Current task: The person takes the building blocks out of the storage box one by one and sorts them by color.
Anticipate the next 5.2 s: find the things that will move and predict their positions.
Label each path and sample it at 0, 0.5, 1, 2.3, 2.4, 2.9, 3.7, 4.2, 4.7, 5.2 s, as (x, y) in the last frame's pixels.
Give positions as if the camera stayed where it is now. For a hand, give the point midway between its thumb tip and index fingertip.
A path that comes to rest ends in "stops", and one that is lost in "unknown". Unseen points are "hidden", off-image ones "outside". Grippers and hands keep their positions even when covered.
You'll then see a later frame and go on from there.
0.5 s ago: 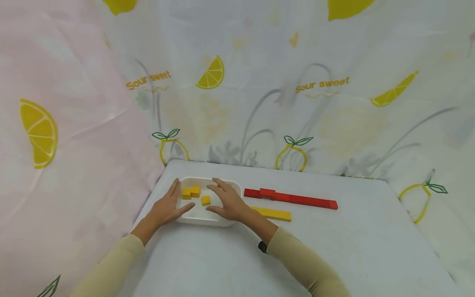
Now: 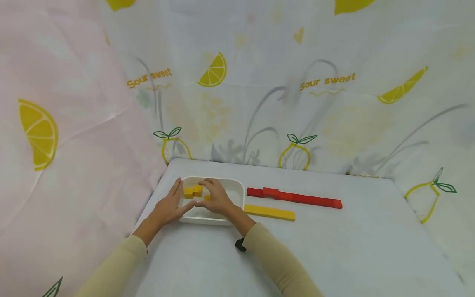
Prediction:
yellow cube block: (197, 191) (196, 191) (197, 195) (201, 185) (200, 185) (204, 190) (263, 195) (297, 204) (305, 215) (302, 215)
right hand: (191, 193) (188, 192) (191, 199) (191, 186) (191, 187) (195, 192) (253, 197) (289, 206) (296, 217) (294, 218)

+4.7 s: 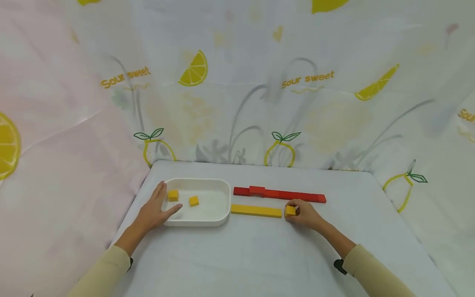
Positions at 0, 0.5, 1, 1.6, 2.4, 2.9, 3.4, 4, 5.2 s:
right hand: (282, 213) (280, 215) (279, 215) (279, 215) (265, 192) (230, 195) (195, 195) (172, 194) (165, 205)

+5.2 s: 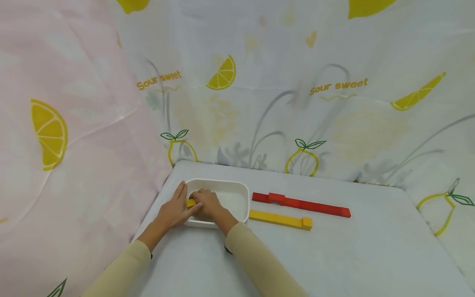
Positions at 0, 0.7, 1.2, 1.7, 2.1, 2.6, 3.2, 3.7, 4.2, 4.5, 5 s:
yellow cube block: (191, 203) (194, 200) (198, 192) (203, 190) (211, 195) (249, 195) (304, 200) (320, 210) (321, 220) (318, 223) (317, 223)
right hand: (186, 205) (188, 202) (189, 194) (192, 192) (200, 199) (238, 198) (294, 203) (310, 213) (312, 224) (309, 227) (308, 227)

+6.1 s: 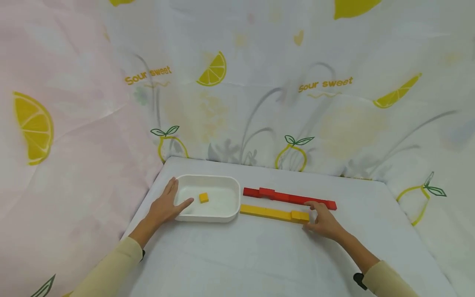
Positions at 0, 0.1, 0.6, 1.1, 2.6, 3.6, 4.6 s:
flat yellow square block: (203, 197) (203, 197) (203, 197) (203, 197) (203, 197) (200, 205) (263, 197)
right hand: (299, 216) (303, 211) (289, 194) (262, 186) (191, 194) (195, 208) (256, 200)

